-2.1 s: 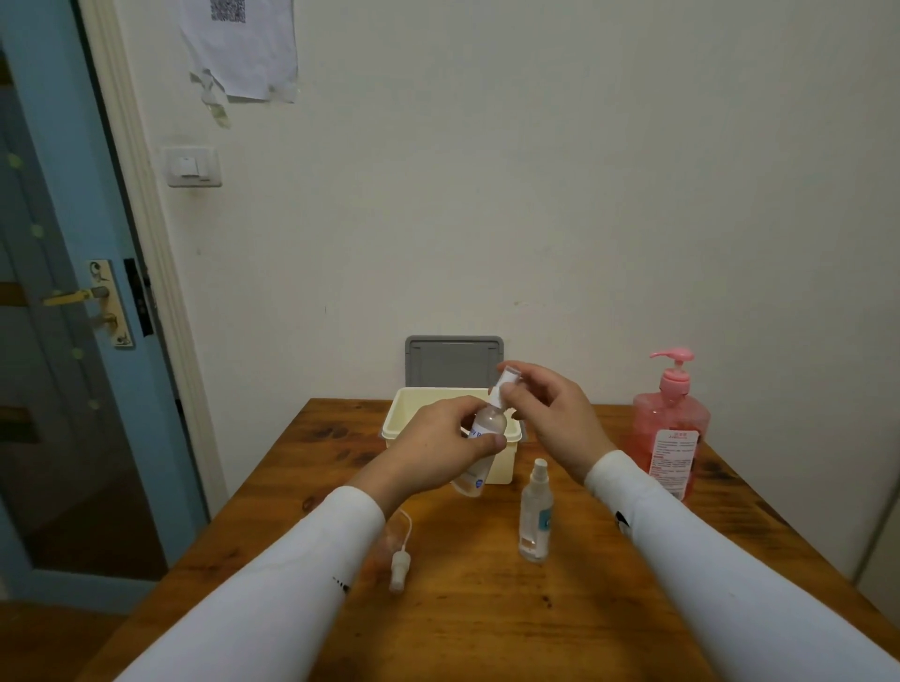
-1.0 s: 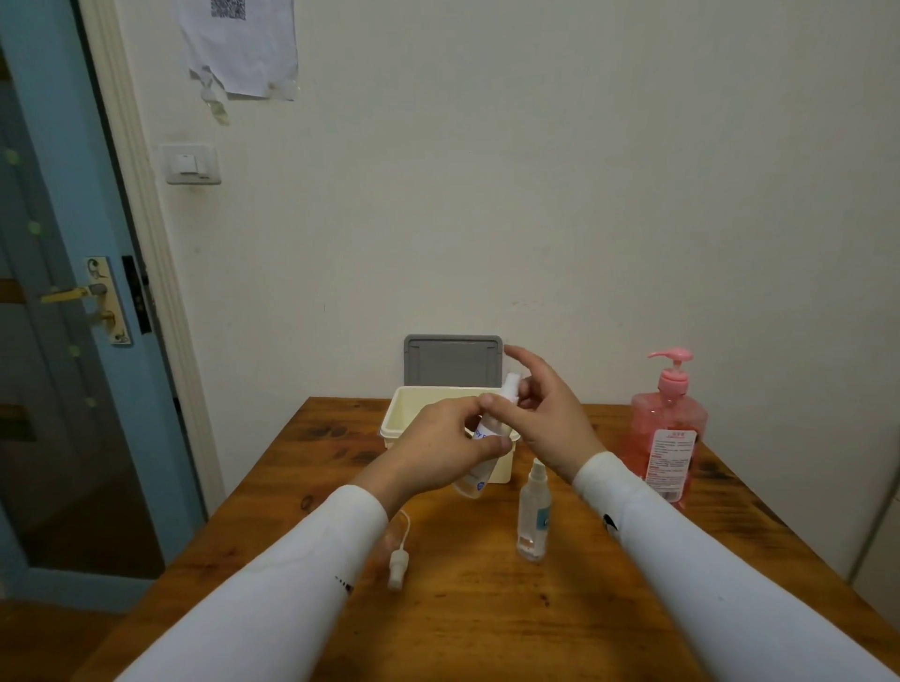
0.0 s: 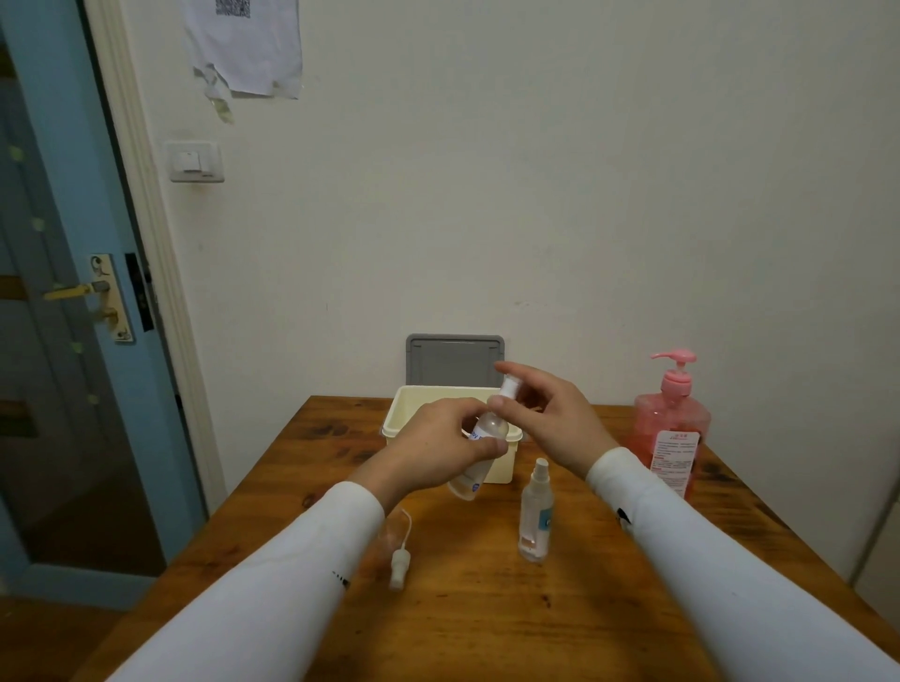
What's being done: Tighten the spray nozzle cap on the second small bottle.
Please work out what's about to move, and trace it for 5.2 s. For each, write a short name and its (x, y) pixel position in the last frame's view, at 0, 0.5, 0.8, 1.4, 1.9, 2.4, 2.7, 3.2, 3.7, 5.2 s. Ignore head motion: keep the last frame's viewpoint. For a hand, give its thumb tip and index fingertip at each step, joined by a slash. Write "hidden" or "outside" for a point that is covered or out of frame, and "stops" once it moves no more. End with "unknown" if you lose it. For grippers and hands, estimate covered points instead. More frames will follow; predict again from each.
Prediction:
small spray bottle with white label: (480, 451) (481, 452) (474, 449) (478, 451) (474, 445) (488, 427) (481, 430) (487, 430) (491, 441) (465, 518)
left hand: (505, 434)/(501, 409) (508, 435)/(504, 408) (503, 433)/(496, 413) (505, 432)/(500, 406) (503, 428)/(494, 406) (503, 406)/(509, 394) (501, 405)/(502, 393) (507, 405)/(509, 396) (505, 417)/(512, 411) (479, 505)/(466, 488)
right hand: (493, 397)/(494, 359) (488, 395)/(491, 357) (497, 397)/(492, 361) (487, 394)/(492, 365) (486, 392)/(491, 367) (493, 364)/(472, 374) (482, 364)/(473, 388) (490, 367)/(474, 383) (487, 373)/(476, 397) (513, 412)/(525, 388)

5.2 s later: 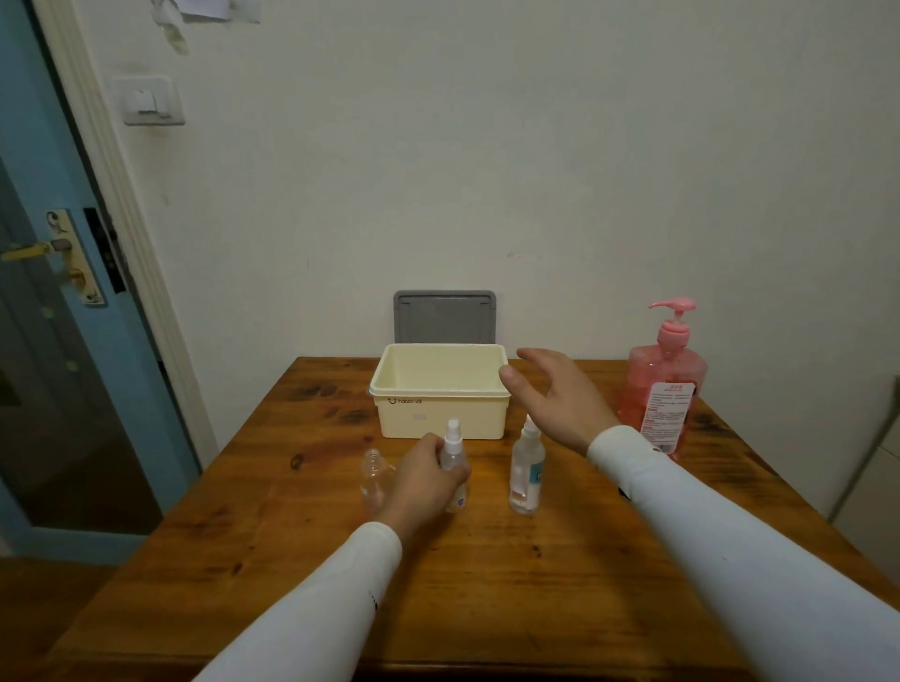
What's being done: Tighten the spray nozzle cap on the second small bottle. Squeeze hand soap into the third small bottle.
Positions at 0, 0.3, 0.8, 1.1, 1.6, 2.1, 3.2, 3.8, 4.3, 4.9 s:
small clear uncapped bottle: (374, 482) (374, 482) (374, 482) (371, 482) (367, 481) (367, 477) (468, 331) (613, 313) (648, 304) (649, 308)
left hand: (469, 460)/(456, 445) (484, 468)/(468, 448) (461, 463)/(454, 427) (403, 419)/(395, 393) (395, 485)/(360, 442) (391, 482)/(382, 462) (480, 341)/(461, 315) (613, 336)/(601, 313) (647, 328)/(642, 297) (648, 328)/(650, 301)
right hand: (503, 366)/(516, 341) (505, 366)/(518, 342) (502, 364)/(513, 339) (486, 361)/(498, 337) (456, 367)/(470, 342) (462, 367)/(475, 345) (565, 304)/(572, 292) (680, 263)/(671, 282) (666, 279)/(656, 303) (662, 293)/(645, 317)

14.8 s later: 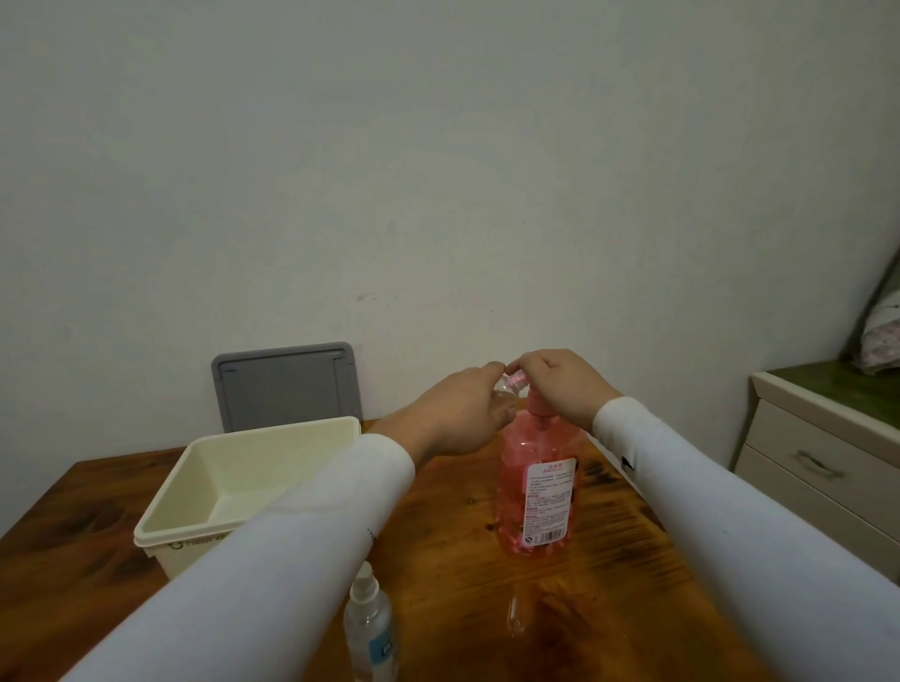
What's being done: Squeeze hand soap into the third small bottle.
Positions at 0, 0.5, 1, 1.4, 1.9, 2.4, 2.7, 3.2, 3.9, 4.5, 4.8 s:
right hand: (527, 361)/(507, 379) (527, 359)/(505, 375) (527, 360)/(504, 375) (527, 343)/(507, 363) (527, 342)/(508, 362) (529, 342)/(508, 358) (527, 356)/(504, 370) (528, 355)/(505, 369) (525, 358)/(503, 374) (527, 347)/(507, 367) (526, 361)/(505, 379)

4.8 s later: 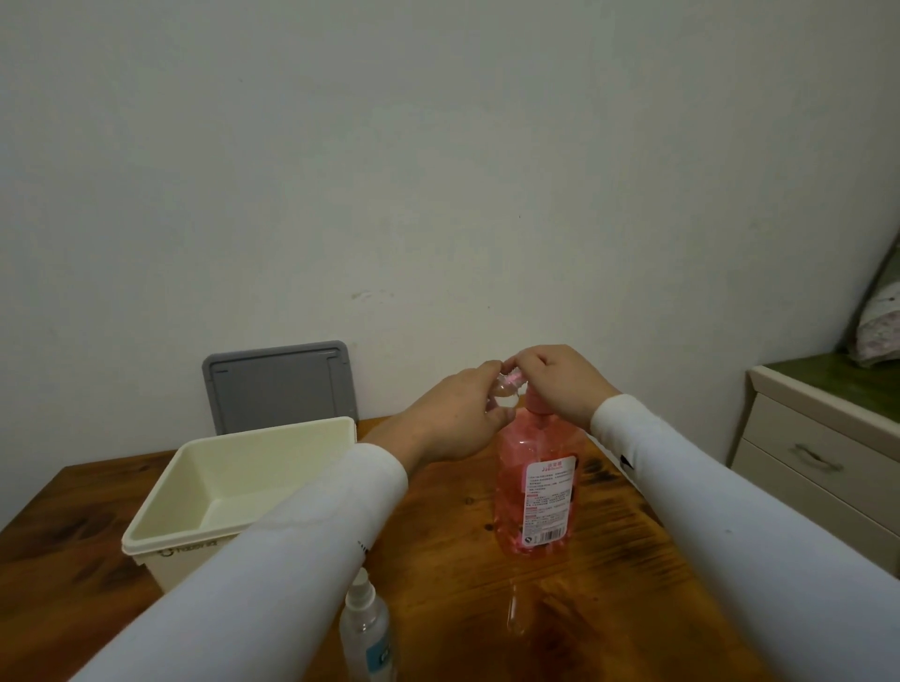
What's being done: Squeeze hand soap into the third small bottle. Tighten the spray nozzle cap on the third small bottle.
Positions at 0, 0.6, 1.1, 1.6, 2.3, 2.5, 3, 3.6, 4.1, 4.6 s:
small clear uncapped bottle: (502, 392) (502, 391) (502, 391) (501, 385) (499, 384) (493, 384) (483, 389) (431, 375) (188, 475) outside
left hand: (517, 403)/(514, 368) (515, 402)/(514, 368) (517, 400)/(514, 360) (515, 395)/(512, 357) (516, 393)/(507, 357) (510, 394)/(498, 362) (500, 402)/(489, 369) (454, 379)/(441, 343) (222, 474)/(210, 435) (13, 664)/outside
right hand: (524, 359)/(503, 376) (523, 358)/(499, 372) (525, 361)/(502, 374) (524, 353)/(499, 362) (523, 330)/(504, 340) (525, 330)/(504, 340) (527, 320)/(506, 332) (508, 282)/(505, 318) (261, 433)/(277, 412) outside

